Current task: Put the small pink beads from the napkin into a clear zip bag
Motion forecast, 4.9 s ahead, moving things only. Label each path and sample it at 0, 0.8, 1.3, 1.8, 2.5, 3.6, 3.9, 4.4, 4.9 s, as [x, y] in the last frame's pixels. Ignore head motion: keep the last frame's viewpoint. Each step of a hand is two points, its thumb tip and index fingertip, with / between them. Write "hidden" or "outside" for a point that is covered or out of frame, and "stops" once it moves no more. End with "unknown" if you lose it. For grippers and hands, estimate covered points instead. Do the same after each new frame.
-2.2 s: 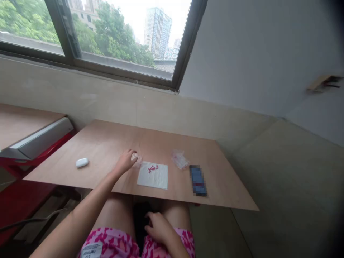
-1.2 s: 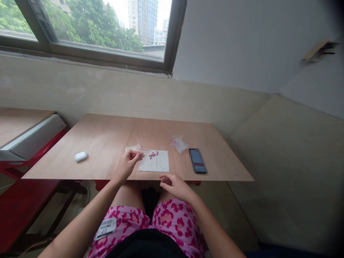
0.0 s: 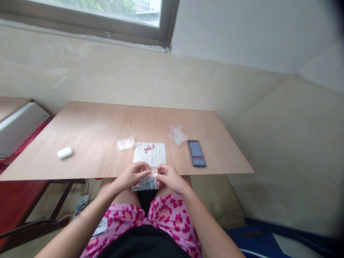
small clear zip bag: [146, 181] [152, 177] [151, 175] [145, 163] [138, 157] stops
left hand: [151, 171]/[149, 174] [157, 187]/[160, 172] [158, 183]/[160, 169] [147, 167]/[146, 159] [143, 163]/[140, 153] [142, 160]/[138, 149] stops
right hand: [153, 176]/[155, 175] [153, 179]/[154, 168] [153, 178]/[153, 166] [153, 165]/[154, 163] [148, 157]/[145, 154] [147, 151]/[145, 152] [147, 152]/[146, 153] [148, 147]/[146, 147] [153, 151]/[150, 149]

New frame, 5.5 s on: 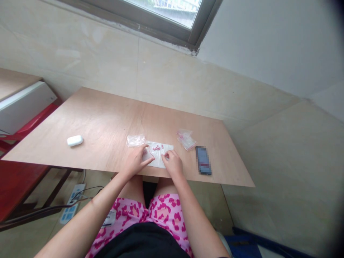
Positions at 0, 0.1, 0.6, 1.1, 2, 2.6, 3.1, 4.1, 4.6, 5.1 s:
right hand: [164, 155]/[164, 157] [164, 157]/[163, 159] [154, 149]/[152, 151] [164, 152]/[161, 147] [156, 148]/[154, 149] [161, 153]/[159, 150] [157, 155]/[154, 155] [164, 152]/[161, 147] [163, 150]/[163, 152] [162, 145]/[161, 144]

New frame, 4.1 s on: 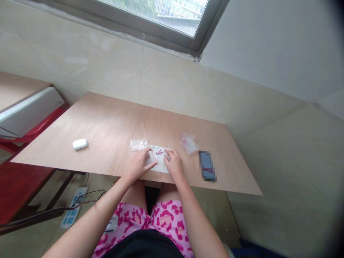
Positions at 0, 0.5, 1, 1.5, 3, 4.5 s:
small clear zip bag: [151, 158] [151, 157] [151, 158] [151, 157] [158, 152] [170, 167]
left hand: [156, 162]/[153, 150] [156, 162]/[152, 150] [156, 163]/[152, 150] [156, 162]/[152, 150] [155, 162]/[154, 147] [166, 168]/[163, 160]
right hand: [167, 156]/[164, 152] [166, 154]/[165, 156] [165, 150]/[164, 148] [166, 155]/[165, 153] [168, 150]/[166, 153] [182, 174]/[176, 171]

